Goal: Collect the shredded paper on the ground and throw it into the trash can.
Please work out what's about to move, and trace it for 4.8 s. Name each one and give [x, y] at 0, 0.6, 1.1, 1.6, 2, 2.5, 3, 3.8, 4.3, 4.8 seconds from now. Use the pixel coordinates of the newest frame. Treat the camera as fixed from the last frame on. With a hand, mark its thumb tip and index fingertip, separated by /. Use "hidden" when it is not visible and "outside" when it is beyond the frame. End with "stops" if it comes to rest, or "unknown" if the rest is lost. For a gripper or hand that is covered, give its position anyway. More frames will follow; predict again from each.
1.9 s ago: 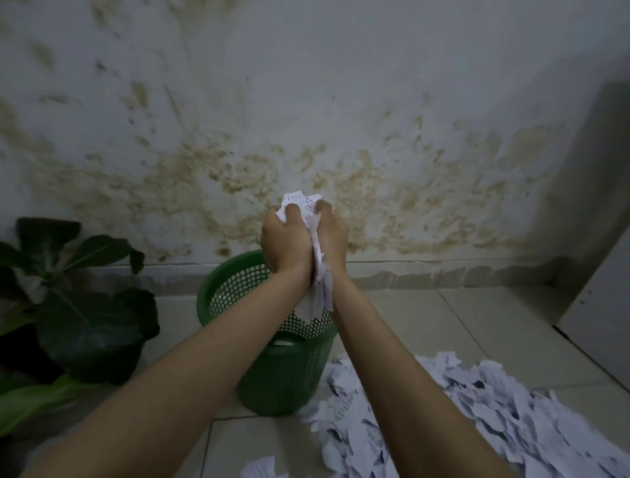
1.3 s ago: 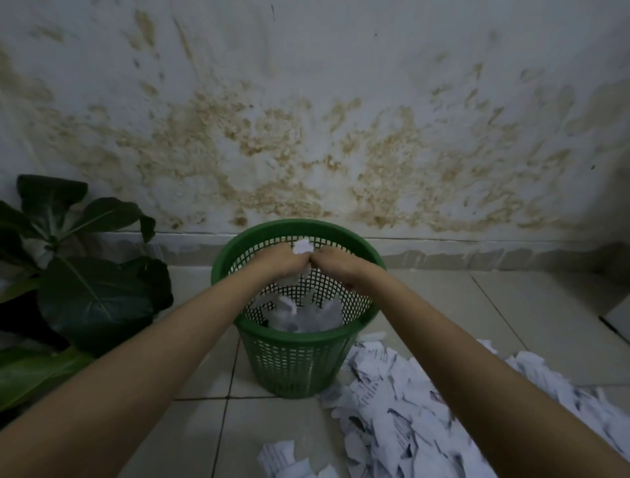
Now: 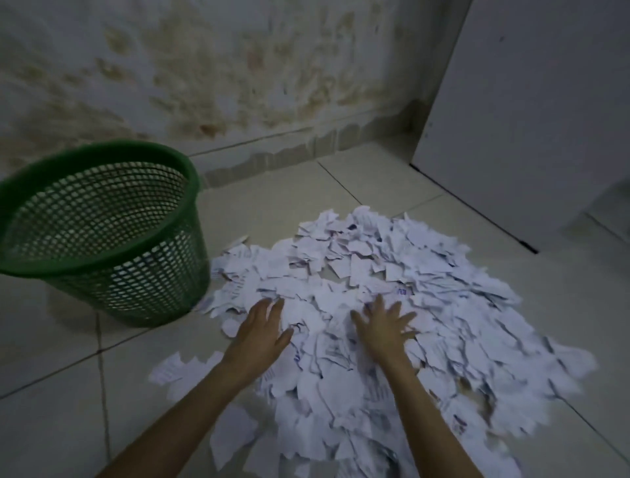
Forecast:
bunch of torn white paper: [317, 340] [304, 360] [312, 330] [316, 299] [321, 292] [313, 279] [300, 264] outside outside [105, 208]
left hand: [297, 326]/[282, 295] [266, 335]/[261, 318] [295, 331]/[296, 317] [298, 314]/[292, 302] [311, 297]/[318, 295] [303, 286]/[296, 280] [285, 271]/[285, 270] outside outside/[4, 117] [77, 199]/[78, 202]
right hand: [354, 310]/[382, 295] [338, 325]/[359, 302] [308, 328]/[324, 310] [315, 303]/[316, 301] [326, 288]/[331, 301] [318, 281]/[314, 288] [316, 266]/[308, 275] outside [41, 116]/[41, 117] [97, 151]/[117, 176]

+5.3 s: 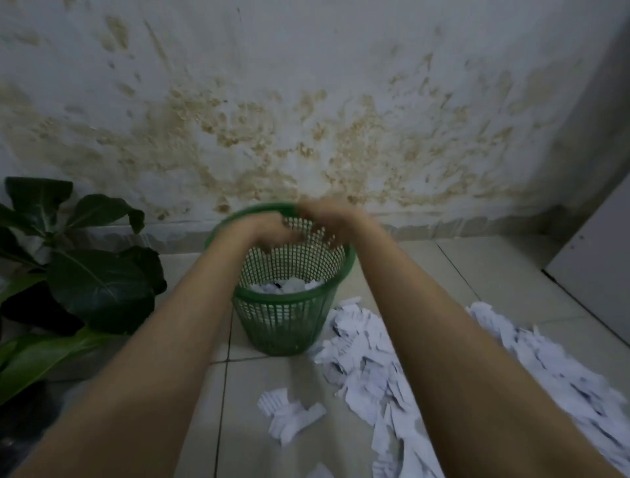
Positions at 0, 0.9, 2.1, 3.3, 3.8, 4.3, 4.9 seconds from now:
pile of torn white paper: [404, 384] [404, 384] [461, 398] [497, 468] [496, 461] [508, 456] [534, 477]
left hand: [302, 235]/[294, 237] outside/[281, 423] [361, 407]/[353, 394] outside outside outside/[407, 445] outside
right hand: [296, 204]/[299, 217] outside [328, 340]/[325, 318] outside outside outside outside

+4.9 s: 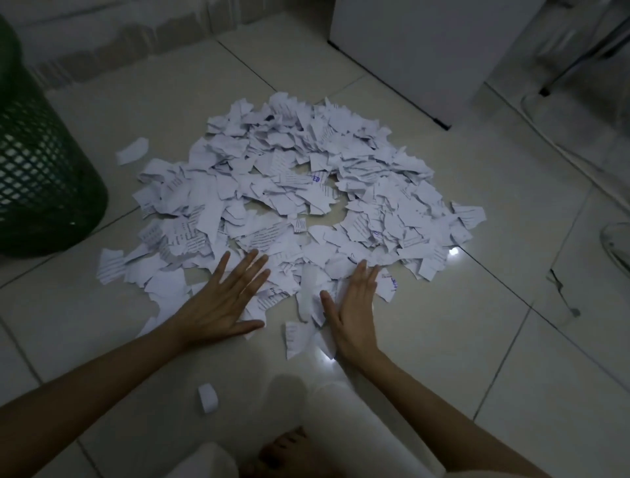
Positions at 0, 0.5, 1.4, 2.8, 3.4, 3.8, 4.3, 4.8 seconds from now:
bunch of torn white paper: [290, 271] [251, 272] [242, 236] [186, 102] hidden hidden outside outside
pile of torn white paper: [300, 207] [280, 198] [299, 185] stops
left hand: [269, 318]/[272, 261] [208, 248]/[176, 225] [225, 221]/[225, 215] [186, 81]/[205, 92] outside unknown
right hand: [326, 293]/[364, 258] [291, 244]/[322, 216] [243, 217]/[251, 208] [192, 80]/[193, 102] outside outside outside outside

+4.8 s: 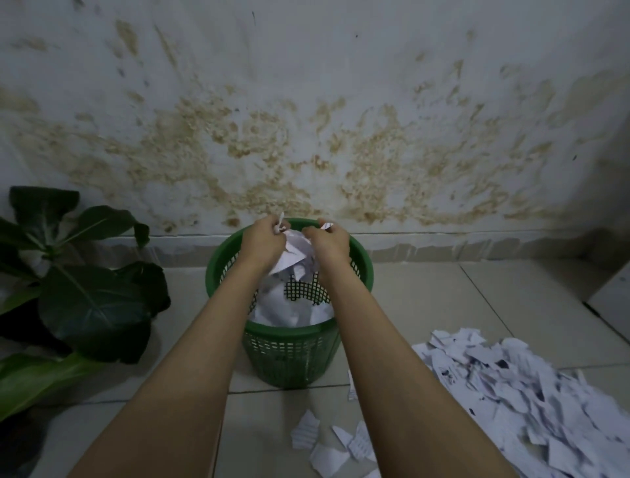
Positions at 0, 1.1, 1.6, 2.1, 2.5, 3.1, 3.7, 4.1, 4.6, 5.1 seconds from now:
bunch of torn white paper: [293, 261] [296, 297] stops
bunch of torn white paper: hidden hidden hidden hidden outside outside outside outside [493, 423] [440, 253]
left hand: [280, 232]/[287, 225] [530, 431]/[524, 423] unknown
right hand: [305, 233]/[311, 225] [557, 442]/[533, 437] outside outside outside outside outside outside [526, 426]/[503, 404] [445, 229]/[430, 238]

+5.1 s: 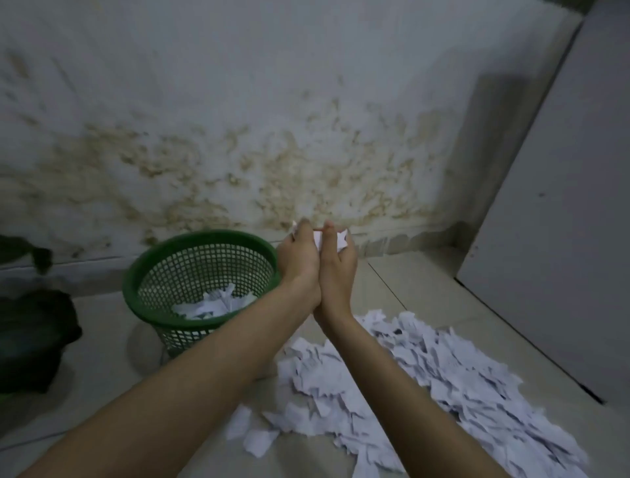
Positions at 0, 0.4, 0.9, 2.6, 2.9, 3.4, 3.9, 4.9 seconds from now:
bunch of torn white paper: [321, 241] [221, 261] [213, 305] [213, 305] [213, 305] [213, 305] [213, 305] hidden
bunch of torn white paper: hidden hidden hidden hidden [332, 373] [341, 355] [336, 216] [223, 297]
left hand: [308, 224]/[323, 234] [208, 207]/[208, 222] [257, 231]/[262, 261] unknown
right hand: [322, 223]/[313, 231] [220, 227]/[214, 226] [270, 238]/[264, 242] unknown

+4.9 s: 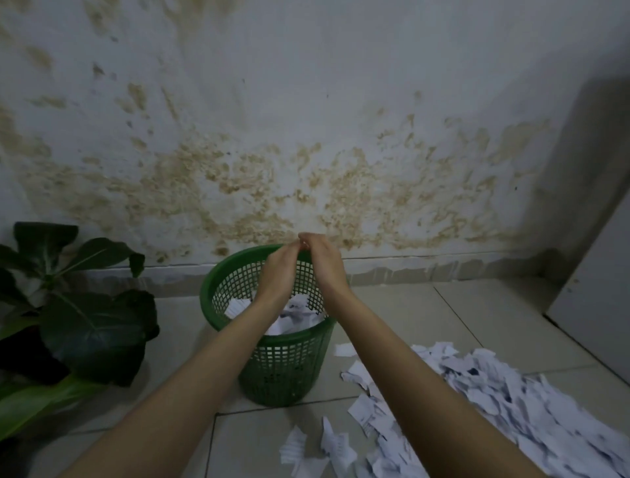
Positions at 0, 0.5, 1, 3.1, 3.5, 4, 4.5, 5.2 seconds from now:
bunch of torn white paper: hidden hidden [433, 376] [449, 306] [414, 261] [293, 228] [283, 296] [261, 308]
left hand: [294, 238]/[310, 242] [450, 331]/[448, 327] [399, 359]/[390, 347] [444, 295]/[457, 304] [406, 250]/[419, 259] [283, 213]/[294, 220] [265, 228]/[282, 240] [337, 232]/[337, 249]
right hand: [305, 235]/[294, 236] [486, 339]/[473, 344] [477, 358]/[482, 347] [453, 304]/[442, 307] [420, 255]/[418, 256] [300, 218]/[297, 220] [290, 232]/[275, 241] [388, 241]/[364, 248]

